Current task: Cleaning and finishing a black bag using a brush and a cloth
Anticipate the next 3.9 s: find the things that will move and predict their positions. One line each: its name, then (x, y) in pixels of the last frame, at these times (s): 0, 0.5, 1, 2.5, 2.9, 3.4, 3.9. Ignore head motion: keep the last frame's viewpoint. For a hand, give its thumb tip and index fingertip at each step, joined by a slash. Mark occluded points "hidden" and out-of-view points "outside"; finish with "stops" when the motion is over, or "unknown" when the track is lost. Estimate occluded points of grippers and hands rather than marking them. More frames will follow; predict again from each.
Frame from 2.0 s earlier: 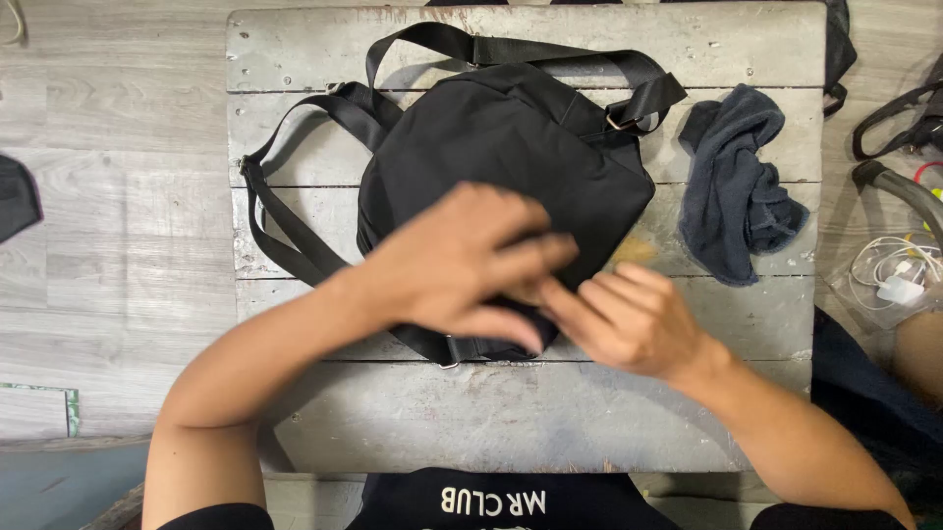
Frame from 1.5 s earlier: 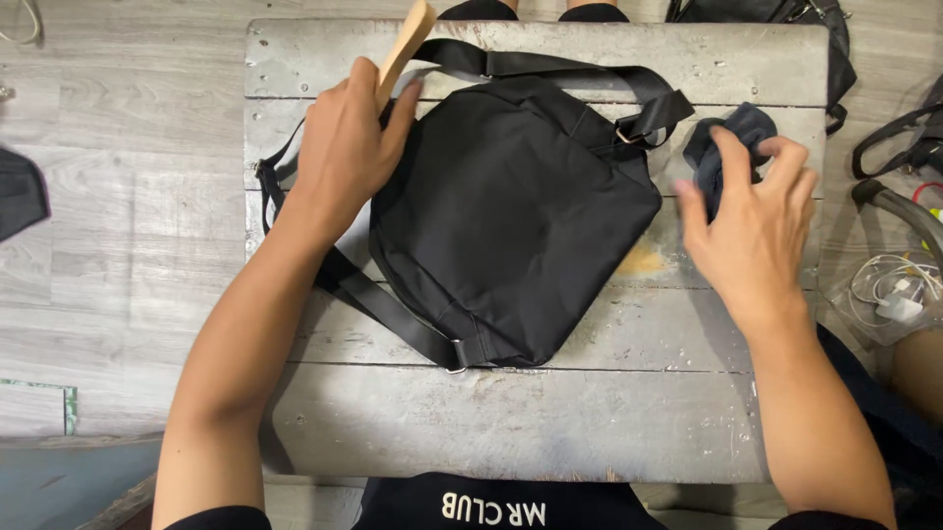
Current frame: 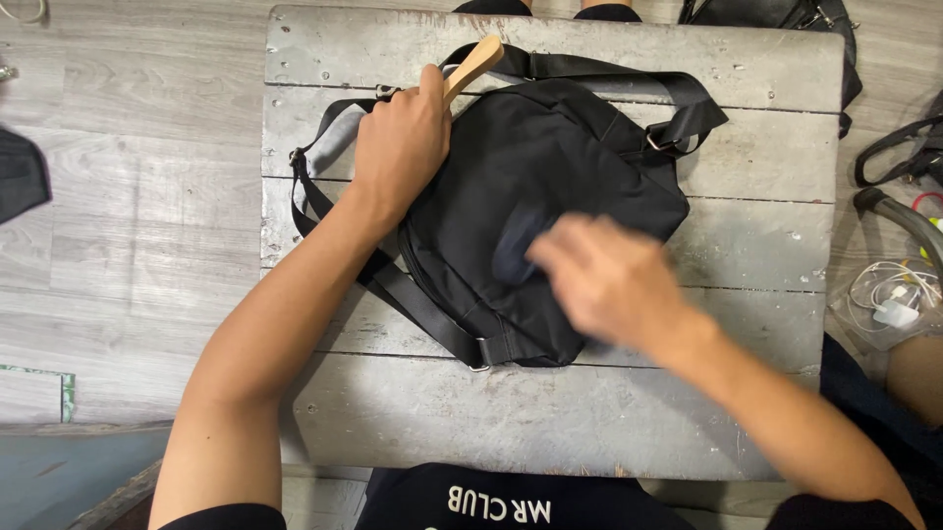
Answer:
black backpack: (538, 218) (539, 218) (536, 223) (543, 228) (559, 231) (554, 228) (547, 228)
wooden brush: (458, 77) (462, 77) (470, 83) (476, 87) (562, 192) (662, 210) (667, 227)
dark blue cloth: (539, 253) (546, 331) (486, 278) (763, 216) (803, 186) stops
left hand: (438, 104)/(428, 103) (434, 100)/(429, 104) (444, 110)/(435, 103) (462, 105)/(436, 104) (555, 200)/(525, 197) (569, 243)/(584, 154) (561, 265)/(584, 173)
right hand: (558, 257)/(538, 255) (568, 337)/(543, 329) (499, 272)/(479, 276) (779, 209)/(792, 186) (730, 211)/(793, 145) (675, 235)/(674, 205) (650, 226)/(691, 226)

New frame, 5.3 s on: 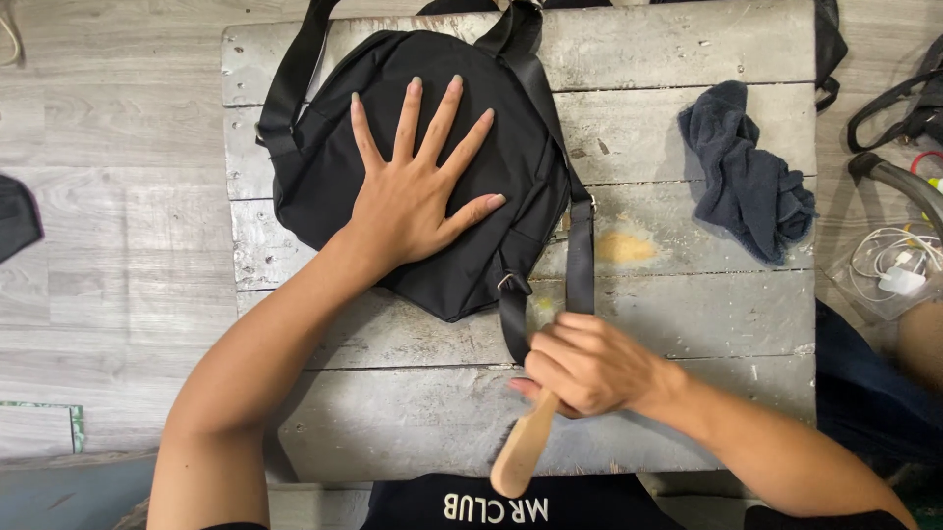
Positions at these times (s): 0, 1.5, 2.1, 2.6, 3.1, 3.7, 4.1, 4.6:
black backpack: (421, 174) (426, 170) (418, 159) (429, 155) (434, 159) (434, 177) (435, 186) (433, 177)
wooden brush: (536, 424) (630, 240) (560, 239) (551, 265) (527, 281) (547, 266) (544, 283) (612, 203)
left hand: (504, 200)/(491, 112) (380, 260)/(349, 234) (493, 290)/(493, 208) (478, 220)/(457, 242) (485, 212)/(452, 233) (480, 282)/(436, 278) (448, 291)/(409, 286) (444, 269)/(402, 265)
right hand: (507, 386)/(543, 373) (609, 216)/(640, 244) (568, 254)/(576, 239) (558, 275)/(551, 241) (542, 298)/(524, 264) (557, 287)/(547, 254) (558, 302)/(550, 269) (618, 228)/(620, 192)

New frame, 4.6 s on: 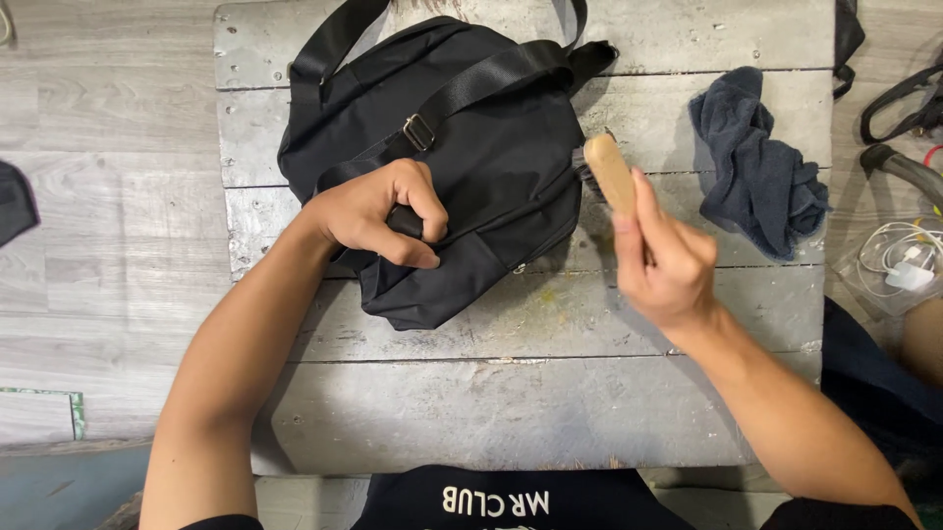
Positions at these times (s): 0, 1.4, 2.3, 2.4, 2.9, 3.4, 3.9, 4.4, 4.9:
black backpack: (435, 166) (440, 148) (441, 148) (442, 149) (446, 164) (452, 170) (447, 153) stops
wooden brush: (622, 194) (576, 231) (527, 296) (585, 211) (589, 219) (574, 254) (574, 227) (511, 320) (572, 238)
left hand: (446, 264)/(403, 259) (499, 206)/(453, 225) (498, 209)/(457, 230) (496, 208)/(455, 229) (469, 237)/(432, 254) (460, 243)/(429, 258) (490, 208)/(468, 239) stops
right hand: (628, 221)/(631, 183) (588, 258)/(587, 218) (543, 315)/(528, 286) (596, 240)/(595, 197) (612, 245)/(611, 202) (589, 273)/(584, 236) (584, 257)/(583, 213) (542, 340)/(513, 302) (585, 264)/(581, 223)

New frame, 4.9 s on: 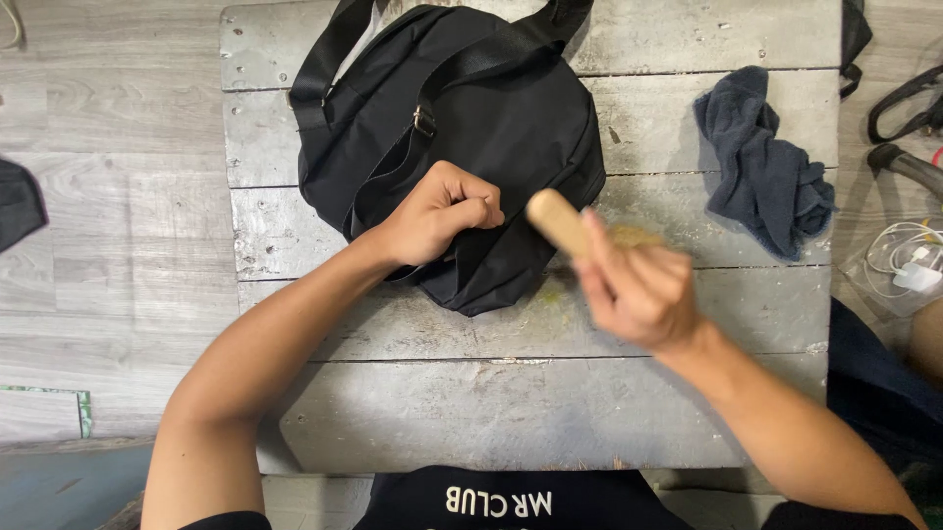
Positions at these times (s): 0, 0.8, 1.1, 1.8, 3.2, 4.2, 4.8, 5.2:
black backpack: (452, 155) (451, 155) (448, 159) (450, 167) (458, 165) (469, 169) (470, 170) (482, 178)
wooden brush: (576, 238) (531, 291) (573, 237) (565, 269) (643, 191) (681, 147) (665, 152) (665, 152)
dark blue cloth: (762, 163) (762, 163) (762, 163) (762, 163) (762, 163) (762, 163) (762, 163) (739, 145)
left hand: (494, 211)/(474, 241) (488, 218)/(464, 243) (477, 228)/(448, 248) (452, 236)/(421, 252) (556, 315)/(548, 250) (427, 141)/(401, 51) (520, 271)/(492, 261) (516, 252)/(472, 271)
right hand: (589, 265)/(585, 224) (553, 320)/(536, 281) (579, 261)/(574, 222) (578, 287)/(576, 252) (650, 216)/(659, 175) (677, 169)/(698, 131) (726, 136)/(809, 64) (733, 171)/(758, 118)

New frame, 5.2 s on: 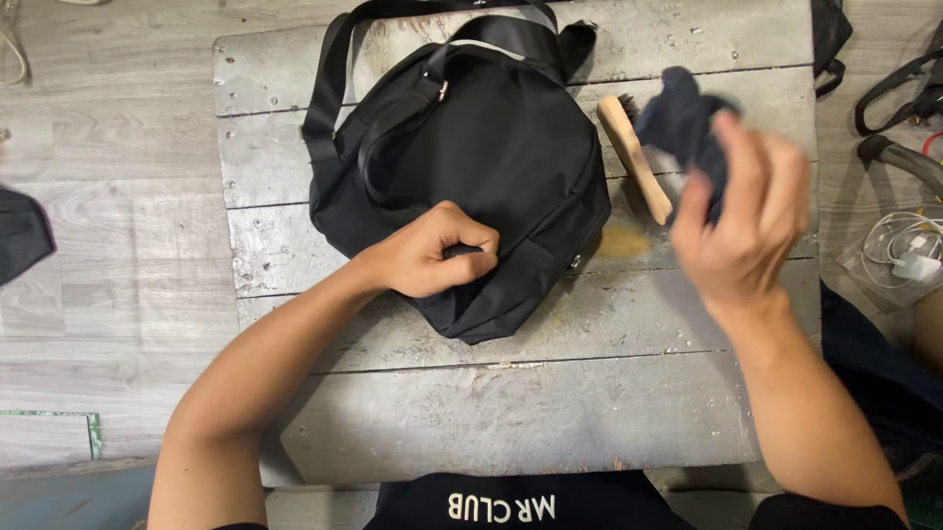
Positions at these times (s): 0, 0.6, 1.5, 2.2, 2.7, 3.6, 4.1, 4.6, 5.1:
black backpack: (463, 187) (461, 188) (451, 187) (442, 194) (446, 188) (446, 186) (438, 181) (438, 181) (461, 185)
dark blue cloth: (698, 144) (536, 280) (594, 199) (587, 218) (543, 254) (529, 296) (555, 238) (517, 320) (767, 150)
left hand: (500, 257)/(457, 277) (502, 254)/(464, 276) (493, 256)/(451, 276) (488, 267)/(444, 285) (498, 254)/(462, 278) (504, 260)/(466, 282) (494, 244)/(463, 273) (494, 249)/(468, 276) (438, 148)/(403, 109)
right hand: (704, 169)/(725, 117) (531, 316)/(513, 312) (608, 213)/(579, 202) (603, 221)/(574, 218) (551, 292)/(521, 289) (517, 322)/(502, 322) (574, 268)/(542, 257) (514, 355)/(489, 348) (773, 126)/(782, 91)

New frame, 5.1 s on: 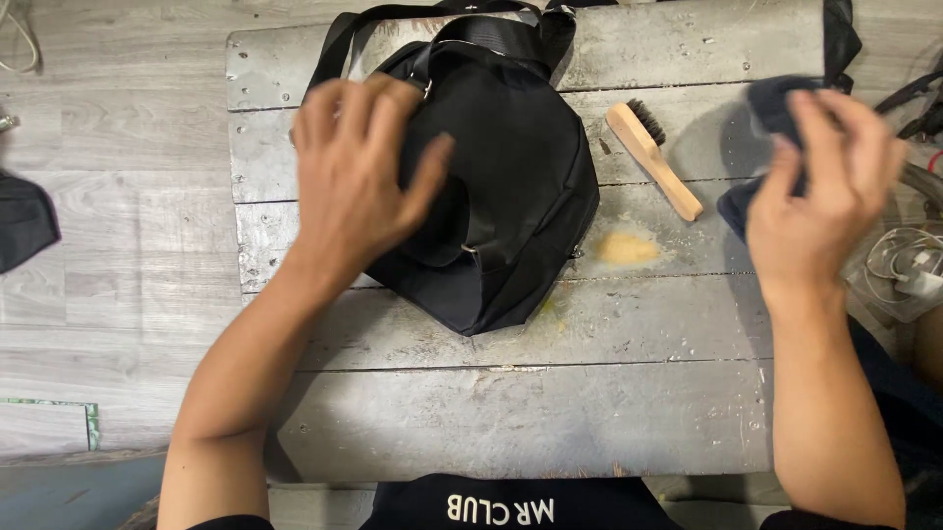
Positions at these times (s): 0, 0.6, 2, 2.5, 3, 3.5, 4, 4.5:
black backpack: (471, 185) (467, 248) (486, 170) (500, 180) (505, 166) stops
wooden brush: (653, 159) (657, 151) (572, 344) (586, 329) (597, 251) (576, 271) (589, 251) (616, 269)
dark blue cloth: (778, 159) (760, 167) stops
left hand: (450, 148)/(416, 107) (400, 215)/(365, 250) (409, 359)/(408, 274) (443, 331)/(452, 315) (526, 315)/(538, 236) (530, 301)/(512, 199) (534, 302)/(511, 201) (537, 305)/(514, 202)
right hand: (783, 136)/(794, 101) (667, 176)/(680, 166) (552, 321)/(548, 283) (576, 297)/(566, 273) (592, 266)/(585, 231) (593, 295)/(570, 253) (601, 257)/(578, 243) (628, 277)/(602, 261)

